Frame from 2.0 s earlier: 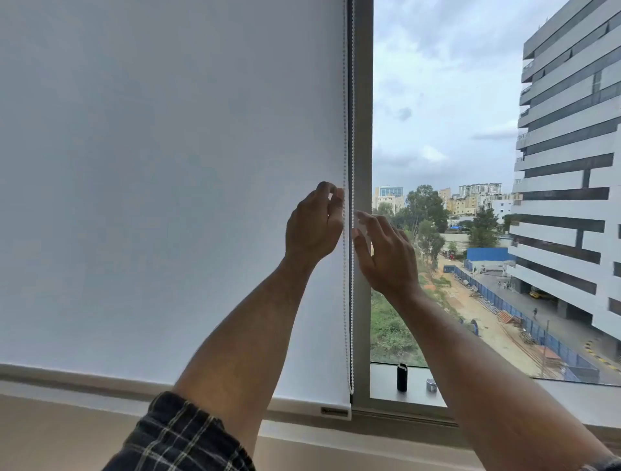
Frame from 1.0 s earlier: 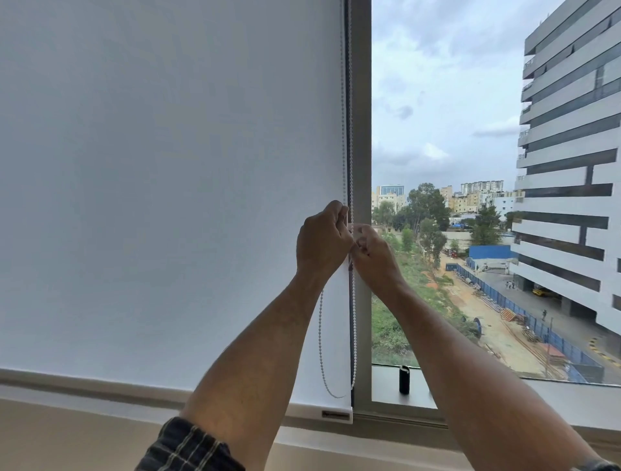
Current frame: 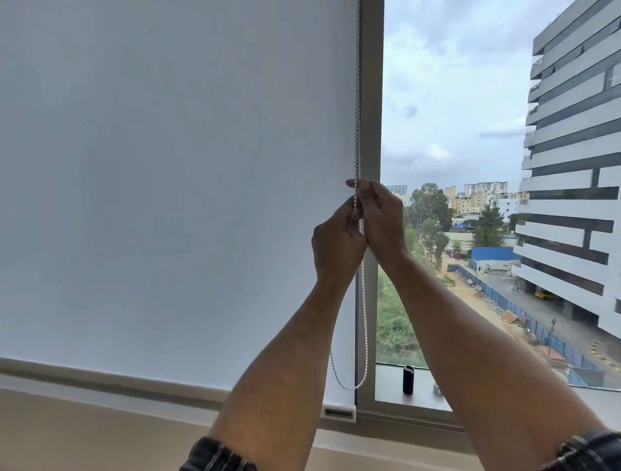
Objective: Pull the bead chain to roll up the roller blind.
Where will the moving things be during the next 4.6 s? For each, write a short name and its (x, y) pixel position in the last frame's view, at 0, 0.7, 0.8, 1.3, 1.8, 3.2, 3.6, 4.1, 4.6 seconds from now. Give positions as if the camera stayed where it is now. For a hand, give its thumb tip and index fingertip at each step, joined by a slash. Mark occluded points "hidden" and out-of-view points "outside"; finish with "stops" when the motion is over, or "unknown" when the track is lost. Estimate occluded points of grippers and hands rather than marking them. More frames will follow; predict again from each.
white bead chain: (357, 209) (353, 236) (355, 236) (359, 229) (346, 234) (339, 240) (344, 203) (349, 212) (337, 208)
white roller blind: (177, 194) (176, 186) (177, 183) (181, 174) (182, 160) (181, 128) (184, 119) (197, 119) (196, 106)
left hand: (346, 211)/(358, 203) (341, 281)/(350, 287) (346, 291)/(353, 299) (337, 259)/(342, 271) (350, 163)/(367, 184) (340, 278)/(345, 316) (324, 275)/(334, 292) (349, 178)/(361, 199) (338, 198)/(343, 240)
right hand: (361, 184)/(348, 187) (352, 176)/(335, 180) (354, 184)/(337, 192) (356, 231)/(351, 244) (343, 274)/(338, 288) (342, 157)/(323, 172) (345, 200)/(336, 220) (342, 252)/(337, 264) (336, 280)/(327, 282)

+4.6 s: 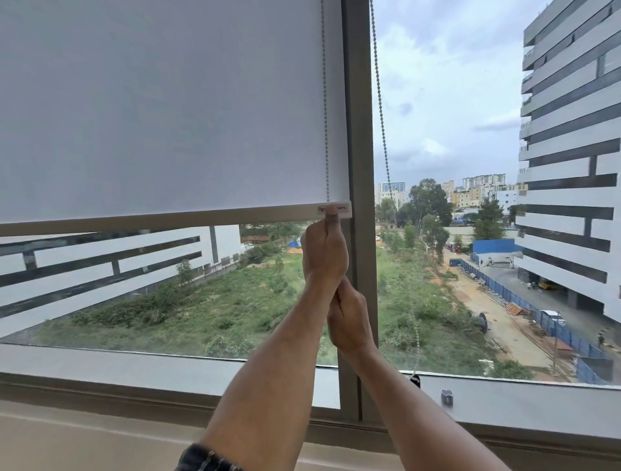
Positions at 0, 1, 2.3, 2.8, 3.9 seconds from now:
white bead chain: (330, 214) (324, 205) (315, 216) (333, 253) (323, 203)
white roller blind: (172, 112) (169, 89) (172, 61) (144, 35) (49, 7)
left hand: (330, 202)/(338, 247) (337, 310)/(338, 335) (317, 217)/(328, 255) (340, 282)/(343, 323) (323, 198)/(330, 236)
right hand: (333, 289)/(324, 292) (322, 202)/(312, 216) (330, 255)/(316, 255) (328, 177)/(308, 193) (316, 298)/(307, 306)

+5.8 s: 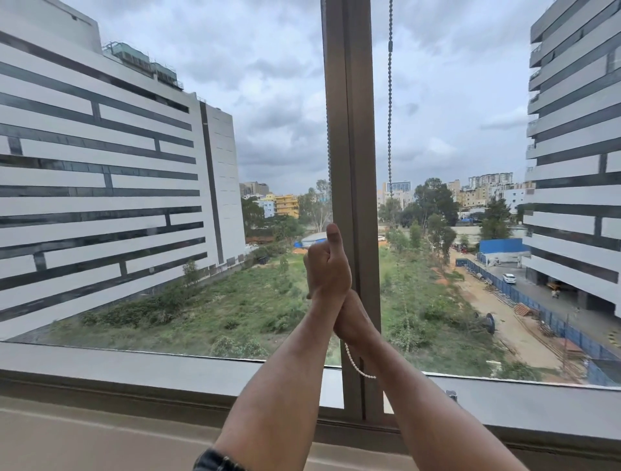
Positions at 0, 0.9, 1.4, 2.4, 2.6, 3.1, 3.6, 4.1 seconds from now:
white bead chain: (332, 223) (326, 227) (321, 216) (339, 215) (348, 218) (335, 212) (323, 232) (338, 213)
left hand: (334, 221)/(334, 263) (337, 315)/(340, 341) (317, 212)/(343, 236) (352, 305)/(359, 329) (334, 288)/(347, 319) (334, 212)/(350, 246) (323, 238)/(347, 261) (340, 279)/(348, 317)
right hand: (324, 304)/(323, 311) (321, 226)/(321, 259) (315, 304)/(320, 319) (334, 216)/(327, 243) (342, 219)/(340, 247) (321, 298)/(326, 312) (342, 243)/(329, 238) (339, 215)/(336, 242)

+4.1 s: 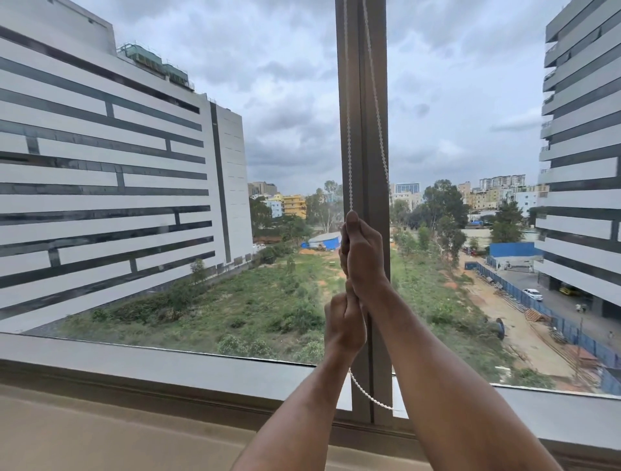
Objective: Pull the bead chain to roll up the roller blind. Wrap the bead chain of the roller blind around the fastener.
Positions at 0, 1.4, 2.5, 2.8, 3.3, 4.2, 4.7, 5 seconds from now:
white bead chain: (351, 214) (341, 222) (357, 230) (348, 282) stops
left hand: (351, 281)/(358, 319) (342, 226)/(346, 262) (378, 273)/(364, 244) (415, 280)/(409, 248) (449, 335)/(454, 306) (441, 386)/(425, 364) (439, 394)/(433, 385) (440, 395)/(432, 385)
right hand: (351, 216)/(347, 243) (342, 304)/(336, 313) (367, 332)/(371, 318) (398, 325)/(410, 311) (449, 351)/(452, 337) (443, 386)/(464, 372) (453, 399)/(457, 385) (460, 402)/(459, 390)

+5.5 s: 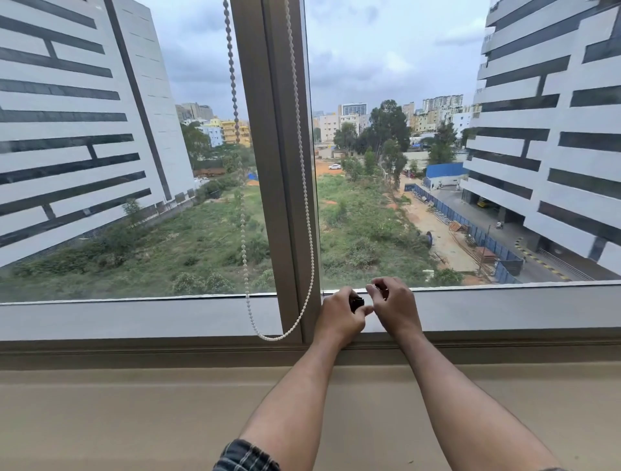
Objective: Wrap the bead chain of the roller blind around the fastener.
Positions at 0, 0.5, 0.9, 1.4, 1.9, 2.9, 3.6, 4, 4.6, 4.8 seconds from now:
white bead chain: (242, 199) (242, 199) (242, 199) (251, 218) (275, 214) (265, 218) (266, 228) (256, 276) (241, 268) (238, 269)
black fastener body: (355, 303) (338, 312) (323, 374) (267, 373) (235, 340) (235, 330) (247, 341) (254, 327) (251, 311) (248, 311)
left hand: (371, 308)/(358, 305) (348, 317)/(346, 318) (325, 360)/(326, 346) (295, 357)/(289, 355) (257, 324)/(259, 311) (272, 313)/(272, 300) (280, 328)/(279, 309) (278, 304)/(269, 292) (269, 289)/(259, 275) (269, 291)/(261, 277)
right hand: (371, 288)/(374, 287) (361, 269)/(347, 265) (264, 300)/(271, 282) (256, 301)/(259, 298) (279, 298)/(280, 300) (276, 314)/(279, 317) (287, 318)/(305, 334) (286, 304)/(298, 322) (303, 275)/(288, 281) (299, 260)/(290, 256)

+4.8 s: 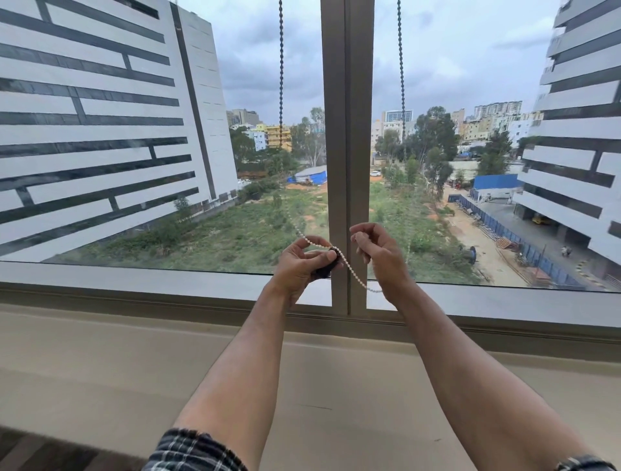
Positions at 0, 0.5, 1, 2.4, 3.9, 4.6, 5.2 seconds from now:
white bead chain: (310, 242) (313, 239) (315, 238) (327, 236) (336, 227) stops
right hand: (358, 238)/(352, 234) (339, 251)/(341, 241) (350, 241)/(348, 231) (338, 249)/(338, 247) (335, 255)/(341, 248) (335, 245)/(339, 249) (337, 247)/(338, 255)

